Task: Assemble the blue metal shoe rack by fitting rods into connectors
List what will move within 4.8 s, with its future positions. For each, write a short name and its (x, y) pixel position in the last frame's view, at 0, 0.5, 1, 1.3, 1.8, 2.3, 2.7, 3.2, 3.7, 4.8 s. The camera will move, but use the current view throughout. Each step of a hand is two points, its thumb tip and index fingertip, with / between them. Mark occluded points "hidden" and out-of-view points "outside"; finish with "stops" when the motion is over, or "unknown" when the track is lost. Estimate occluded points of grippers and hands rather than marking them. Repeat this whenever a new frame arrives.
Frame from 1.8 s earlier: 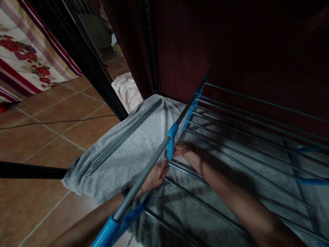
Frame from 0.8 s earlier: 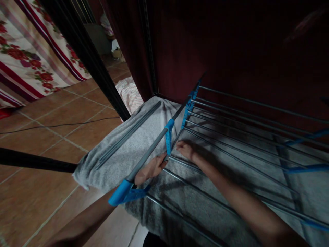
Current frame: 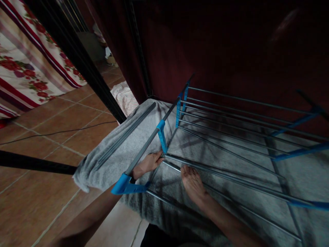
gray metal rod: (216, 192) (218, 188) (223, 191) (223, 191) (223, 191) (223, 191) (223, 191) (223, 191) (220, 188) (224, 194)
gray metal rod: (224, 174) (224, 174) (222, 170) (223, 170) (222, 165) (220, 165) (219, 164) (221, 165) (219, 165) (222, 167)
left hand: (163, 159)/(165, 156) (152, 159)/(150, 152) (135, 208)/(134, 202) (166, 175)/(163, 169) (167, 148)/(167, 145) (167, 148)/(167, 146) (167, 148)/(167, 145) (168, 152)/(160, 144) (192, 175)/(196, 171) (192, 163)/(196, 161)
right hand: (187, 174)/(182, 172) (197, 182)/(191, 175) (220, 176)/(213, 168) (220, 174)/(214, 167) (223, 172)/(216, 165) (221, 172)/(216, 165) (221, 171)/(214, 164) (227, 181)/(222, 170) (235, 202)/(228, 193) (226, 178)/(220, 170)

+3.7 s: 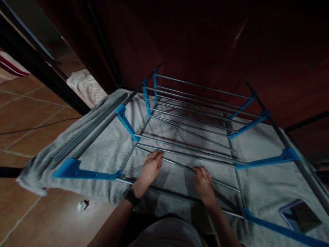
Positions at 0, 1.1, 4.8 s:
left hand: (161, 160)/(165, 155) (161, 149)/(166, 147) (138, 143)/(137, 142)
right hand: (197, 175)/(193, 170) (192, 158)/(188, 152) (189, 156)/(185, 153)

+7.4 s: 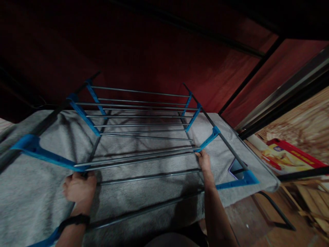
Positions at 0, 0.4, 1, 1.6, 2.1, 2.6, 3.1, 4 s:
gray metal rod: (157, 176) (154, 176) (159, 176) (152, 170) (154, 166) (155, 164) (146, 181) (146, 181)
left hand: (92, 171)/(84, 175) (93, 175)/(80, 172) (136, 184)/(139, 179) (126, 191)/(128, 184) (131, 183)/(132, 176) (131, 181)/(133, 173) (128, 189)/(134, 186) (131, 189)/(137, 182)
right hand: (197, 153)/(196, 152) (196, 161)/(196, 155) (187, 172)/(187, 170) (200, 157)/(202, 152) (197, 151)/(196, 148) (196, 148)/(196, 147) (186, 172)/(182, 172) (171, 141)/(165, 139)

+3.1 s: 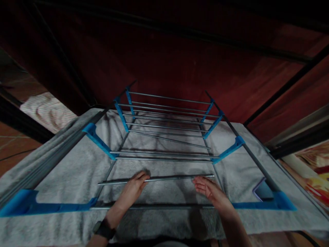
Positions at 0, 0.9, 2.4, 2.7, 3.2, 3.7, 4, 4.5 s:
gray metal rod: (169, 139) (175, 140) (170, 138) (170, 138) (177, 138) (173, 135) stops
left hand: (146, 181)/(151, 180) (148, 182)/(153, 178) (134, 165)/(137, 155) (132, 162)/(135, 152) (130, 162)/(135, 151) (122, 158)/(125, 147) (120, 144)/(119, 129) (118, 128)/(127, 121)
right hand: (201, 178)/(197, 178) (188, 145)/(182, 143) (197, 145)/(187, 140) (198, 145)/(187, 140) (197, 144)/(188, 139) (196, 143)/(190, 138) stops

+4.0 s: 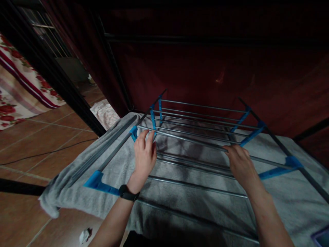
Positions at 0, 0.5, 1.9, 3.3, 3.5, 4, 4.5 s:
gray metal rod: (202, 143) (203, 142) (201, 150) (201, 149) (201, 148) (201, 148) (199, 146)
left hand: (154, 145)/(155, 132) (154, 131)/(160, 125) (153, 148)/(163, 137) (136, 138)/(137, 132) stops
right hand: (228, 155)/(221, 148) (229, 154)/(223, 147) (219, 159)/(213, 152) (219, 158)/(214, 151) (219, 158)/(214, 151) (219, 157)/(212, 150) (256, 180)/(256, 172)

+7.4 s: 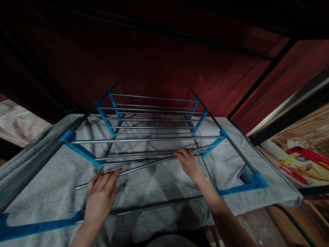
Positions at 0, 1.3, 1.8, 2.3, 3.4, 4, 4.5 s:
gray metal rod: (159, 161) (151, 155) (158, 151) (158, 151) (154, 153) (145, 156) (144, 154)
metal shoe rack frame with blue connectors: (155, 141) (148, 139) (153, 137) (153, 137) (149, 136) (142, 133) (137, 132)
left hand: (115, 181)/(122, 169) (60, 148)/(81, 149) (65, 145)/(78, 146) (70, 143)/(78, 147) (71, 148)/(87, 151) (69, 148)/(87, 153) (65, 149)/(92, 154)
right hand: (180, 158)/(173, 156) (156, 156)/(143, 153) (153, 155)/(143, 151) (154, 155)/(142, 152) (146, 156)/(143, 151) (103, 161)/(103, 160) (111, 157)/(110, 158)

